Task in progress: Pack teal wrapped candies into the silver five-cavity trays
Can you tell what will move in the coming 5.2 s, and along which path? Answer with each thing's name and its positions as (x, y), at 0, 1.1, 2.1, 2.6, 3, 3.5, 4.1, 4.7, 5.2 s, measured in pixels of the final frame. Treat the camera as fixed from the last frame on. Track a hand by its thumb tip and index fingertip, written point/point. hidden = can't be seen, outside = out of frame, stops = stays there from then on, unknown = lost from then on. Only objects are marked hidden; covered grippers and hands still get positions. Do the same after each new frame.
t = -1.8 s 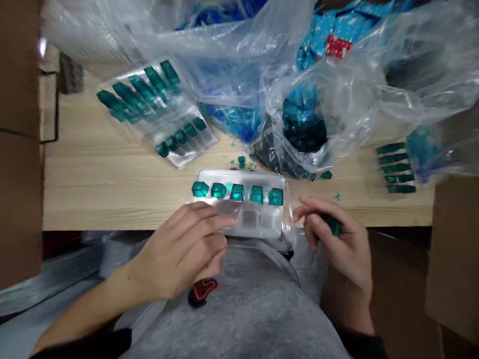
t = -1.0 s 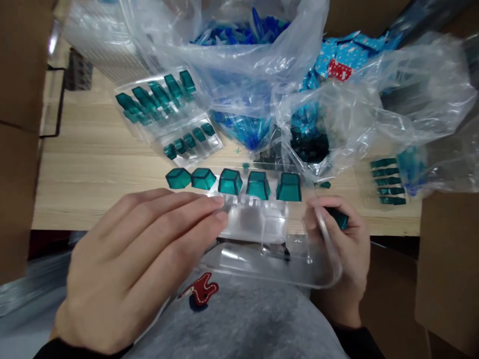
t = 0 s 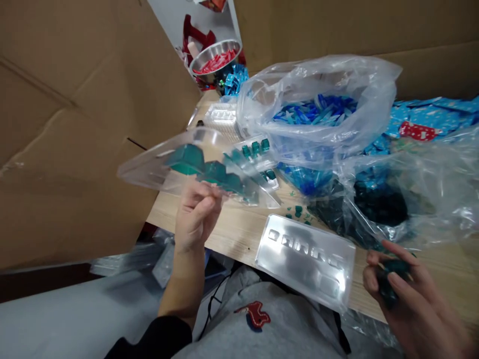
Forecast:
clear tray filled with five teal candies: (198, 172) (346, 252) outside outside stops
teal candy: hidden hidden hidden hidden (370, 285) (333, 264) (335, 274) (309, 265) (317, 273)
right hand: (376, 264)/(380, 241) (475, 318)/(400, 285) outside outside (350, 293)/(363, 229) (346, 280)/(350, 277) (376, 292)/(374, 305) (388, 268)/(383, 271) (309, 279)/(315, 276)

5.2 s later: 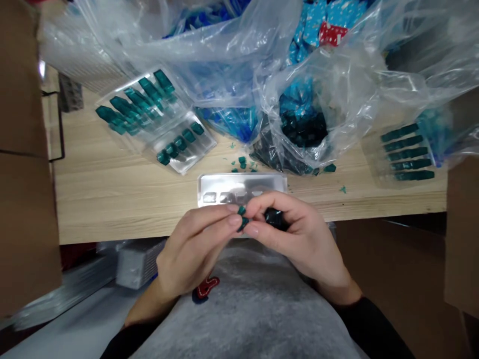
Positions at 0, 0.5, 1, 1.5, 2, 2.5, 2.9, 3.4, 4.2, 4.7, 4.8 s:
teal candy: (242, 217) (229, 221) (193, 197) (212, 196) (209, 200) stops
teal candy: hidden hidden hidden (271, 200) (246, 219) (240, 210) (219, 204) (214, 196) (282, 202) (273, 199) (273, 199)
left hand: (231, 227)/(246, 219) (217, 229)/(228, 231) (191, 208)/(194, 197) (204, 204)/(213, 195) (236, 221)/(246, 207) (227, 215)/(237, 213) (214, 204)/(216, 191) (212, 193)/(212, 186) (237, 220)/(241, 223) (215, 200)/(226, 193) (223, 202)/(234, 196)
right hand: (238, 226)/(243, 221) (227, 233)/(236, 228) (261, 200)/(264, 199) (265, 208)/(256, 173) (247, 232)/(252, 161) (245, 220)/(228, 185) (253, 171)/(248, 159) (221, 204)/(200, 199) (278, 213)/(267, 196) (284, 199)/(273, 181) (298, 196)/(280, 168)

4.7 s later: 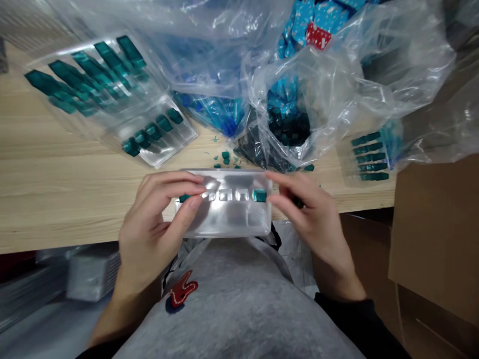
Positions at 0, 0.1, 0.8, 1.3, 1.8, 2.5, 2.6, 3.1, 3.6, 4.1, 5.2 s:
teal candy: hidden (287, 199) (256, 208) (259, 215) (274, 208) (270, 212) (269, 212) (263, 200) (263, 210) (261, 207) (250, 225)
left hand: (197, 196)/(210, 189) (206, 199)/(219, 192) (242, 211)/(249, 207) (245, 218)/(258, 212) (258, 205)/(276, 204) (259, 206)/(271, 212) (258, 203)/(267, 211) (250, 205)/(266, 204) (244, 206)/(259, 208) (240, 213)/(266, 219) (249, 235)/(258, 224)
right hand: (271, 196)/(260, 177) (285, 193)/(269, 164) (253, 224)/(260, 207) (257, 232)/(264, 230) (305, 203)/(312, 189) (272, 222)/(281, 213) (272, 222)/(285, 211) (265, 213)/(271, 209) (270, 213)/(275, 219) (273, 212)/(281, 216) (260, 234)/(249, 221)

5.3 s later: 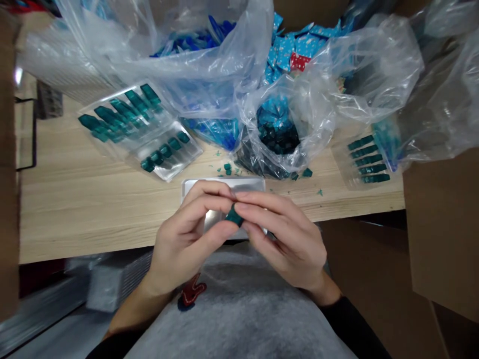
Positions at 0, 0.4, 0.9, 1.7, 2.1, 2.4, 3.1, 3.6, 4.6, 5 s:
teal candy: (234, 215) (252, 218) (246, 231) (239, 200) stops
teal candy: hidden hidden hidden hidden hidden hidden (283, 152) (233, 178) (224, 200) (221, 199)
teal candy: hidden hidden hidden hidden hidden hidden (272, 142) (268, 197) (271, 193) (241, 206)
teal candy: hidden hidden hidden hidden hidden hidden (296, 171) (283, 207) (284, 209) (260, 219)
left hand: (232, 222)/(240, 214) (240, 222)/(248, 220) (239, 240)/(236, 235) (189, 217)/(196, 205) (179, 212)/(189, 202) (178, 206)/(190, 200) (236, 173)/(242, 154) (222, 188)/(230, 164) (224, 205)/(229, 193) (234, 219)/(231, 187)
right hand: (245, 226)/(228, 211) (248, 230)/(239, 203) (246, 234)/(237, 214) (240, 192)/(231, 176) (271, 144)/(262, 143) (277, 131)/(269, 128) (280, 139)/(280, 142) (267, 174)/(254, 182) (268, 191)/(260, 180) (242, 198)/(246, 197)

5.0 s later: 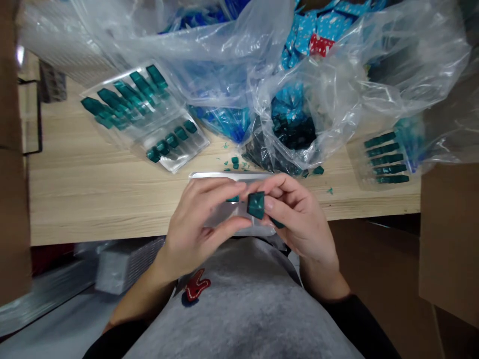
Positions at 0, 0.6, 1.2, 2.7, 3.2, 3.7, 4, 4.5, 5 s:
silvery clear five-cavity tray: (232, 204) (232, 204) (232, 204) (261, 219) (380, 176) (368, 166) stops
teal candy: (199, 195) (199, 195) (199, 195) (213, 202) (349, 157) (342, 151) stops
teal candy: (266, 196) (266, 196) (266, 196) (306, 194) (378, 198) (358, 188) stops
teal candy: (249, 196) (249, 196) (249, 196) (284, 197) (372, 188) (354, 179) stops
teal candy: (233, 198) (233, 198) (233, 198) (266, 199) (367, 178) (350, 169) stops
teal candy: (256, 205) (206, 195) (216, 196) (235, 199) (356, 167) (345, 160) stops
teal candy: (278, 221) (298, 187) (306, 168) (322, 243) (352, 213) (367, 201) (307, 202) (257, 224) (255, 231)
left hand: (246, 219)/(247, 185) (203, 202)/(212, 184) (217, 213)/(222, 196) (221, 281)/(241, 281) unknown
right hand: (258, 197)/(261, 196) (294, 195)/(306, 159) (302, 169)/(304, 158) (316, 216)/(301, 218) (364, 203)/(355, 202) (361, 205)/(365, 192) (304, 215)/(319, 202) (264, 234)/(274, 200) (261, 239)/(257, 212)

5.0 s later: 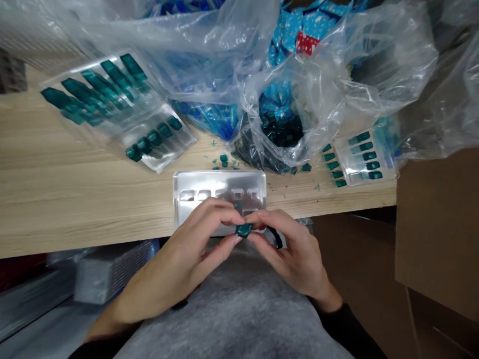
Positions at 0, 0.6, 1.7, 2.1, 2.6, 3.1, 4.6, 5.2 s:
teal candy: (243, 230) (256, 199) (254, 195) stops
handful of teal candies: hidden hidden hidden hidden (295, 115) (254, 132) (294, 164) (287, 214)
left hand: (232, 231)/(244, 225) (249, 202)/(254, 195) (192, 197)/(199, 193) (194, 198)/(203, 194) (197, 181)/(206, 174) (243, 140)/(249, 124) (127, 187)/(117, 203) (223, 229)/(237, 224)
right hand: (249, 237)/(243, 211) (263, 209)/(256, 201) (270, 139)/(257, 127) (268, 131)/(260, 126) (280, 111)/(281, 111) (245, 140)/(232, 122) (286, 161)/(292, 156) (282, 219)/(285, 202)

